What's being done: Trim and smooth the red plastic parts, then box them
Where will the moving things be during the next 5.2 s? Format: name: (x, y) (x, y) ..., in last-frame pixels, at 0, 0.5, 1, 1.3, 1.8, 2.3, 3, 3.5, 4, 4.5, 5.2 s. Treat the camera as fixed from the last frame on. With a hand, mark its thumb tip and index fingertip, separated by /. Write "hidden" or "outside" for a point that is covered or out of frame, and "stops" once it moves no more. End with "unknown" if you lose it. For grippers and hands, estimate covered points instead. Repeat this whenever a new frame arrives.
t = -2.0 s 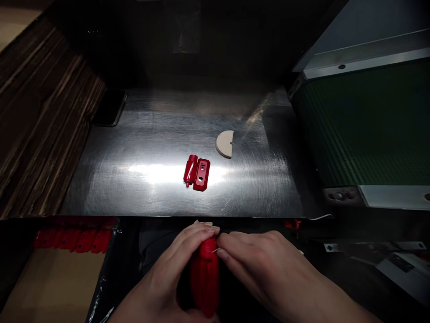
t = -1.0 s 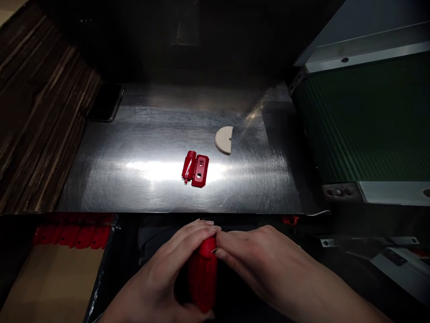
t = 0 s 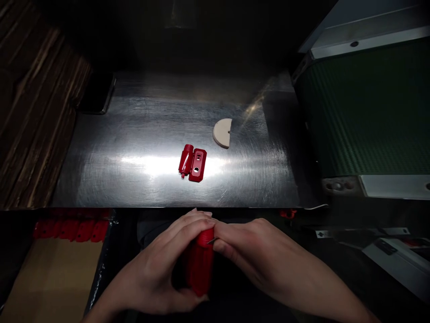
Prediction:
red plastic housing: (200, 262) (190, 230) (162, 207) (164, 215) (146, 193) (144, 196) (135, 198) (133, 196) (135, 194) (140, 201) (138, 224)
silver utility knife: (212, 241) (241, 173) (253, 177) stops
beige half-round buffing pad: (222, 132) (222, 132) (222, 132) (219, 125) (179, 201) (180, 195) (172, 200) (169, 206) (172, 194) (232, 128) (237, 135)
left hand: (202, 287)/(209, 222) (193, 275)/(185, 195) (148, 229)/(156, 182) (164, 250)/(154, 182) (162, 209)/(133, 170) (167, 210)/(129, 175) (159, 212)/(123, 176) (158, 211)/(122, 176) (158, 207)/(121, 175) (125, 215)/(135, 179) (134, 239)/(138, 217)
right hand: (212, 244)/(210, 257) (244, 176)/(238, 174) (231, 152)/(233, 143) (212, 132)/(229, 123) (183, 210)/(184, 212) (181, 207)/(177, 200) (175, 212)/(172, 211) (173, 212)/(171, 208) (169, 213)/(168, 207) (233, 130)/(240, 129) (137, 242)/(138, 247)

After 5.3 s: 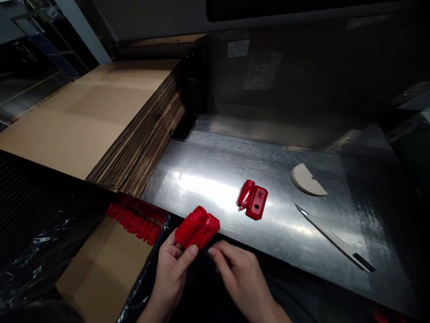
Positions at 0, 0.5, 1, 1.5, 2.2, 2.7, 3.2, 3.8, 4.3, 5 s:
red plastic housing: (197, 230) (189, 177) stops
red plastic housing: (252, 199) (256, 202) (260, 257) (256, 259) (259, 302) (254, 299) (260, 307) (259, 303) (254, 291) (245, 224)
silver utility knife: (335, 239) (335, 239) (335, 239) (320, 222) (281, 277) (274, 273) (274, 283) (273, 281) (312, 232) (323, 237)
beige half-round buffing pad: (307, 181) (307, 181) (307, 181) (307, 181) (307, 181) (307, 181) (307, 181) (307, 181) (307, 181) (301, 172)
left hand: (196, 240)/(194, 223) (193, 187)/(172, 173) (268, 295)/(254, 221) (264, 302)/(248, 220) outside/(262, 254) outside/(255, 252) outside/(269, 261) outside/(267, 258) outside/(267, 253) (229, 226)/(243, 206)
right hand: (216, 245)/(213, 255) (251, 217)/(268, 183) (252, 302)/(261, 223) (312, 219)/(316, 220) (282, 278)/(279, 293) (280, 279)/(265, 278) (277, 290)/(281, 306) (276, 284)/(279, 297) (307, 231)/(298, 245) (301, 176)/(310, 171)

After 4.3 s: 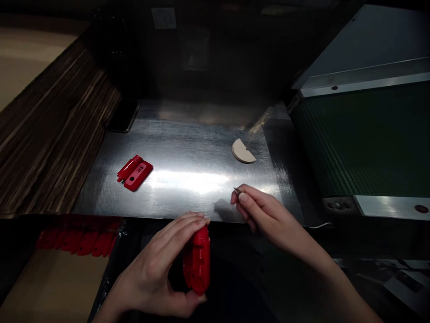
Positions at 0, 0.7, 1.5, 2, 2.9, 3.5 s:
red plastic housing: (197, 260) (189, 204) (180, 190) (176, 192) (171, 199) (221, 261)
beige half-round buffing pad: (243, 152) (238, 146) (209, 202) (205, 195) (237, 151) (245, 153)
left hand: (201, 288)/(203, 223) (172, 211)/(188, 188) (194, 204)/(172, 176) (189, 206)/(167, 177) (156, 211)/(173, 178) (223, 286)/(230, 249)
right hand: (235, 194)/(232, 207) (236, 150)/(243, 144) (210, 207)/(208, 201) (206, 206)/(204, 199) (241, 150)/(244, 145) (278, 226)/(279, 228)

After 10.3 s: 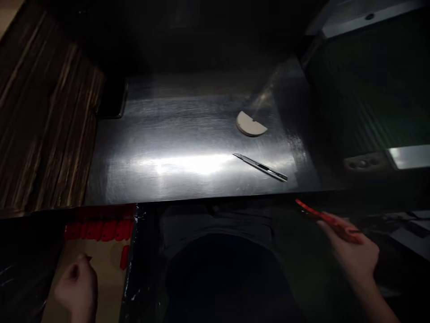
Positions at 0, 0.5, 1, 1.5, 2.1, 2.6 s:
orange-red cutting pliers: (329, 222) (313, 206) (288, 192) (326, 201) hidden hidden
right hand: (317, 218)/(322, 214) (317, 204)/(316, 200) (279, 189)/(277, 191) (280, 214)/(273, 212) (305, 154)/(291, 151) (264, 150)/(252, 141)

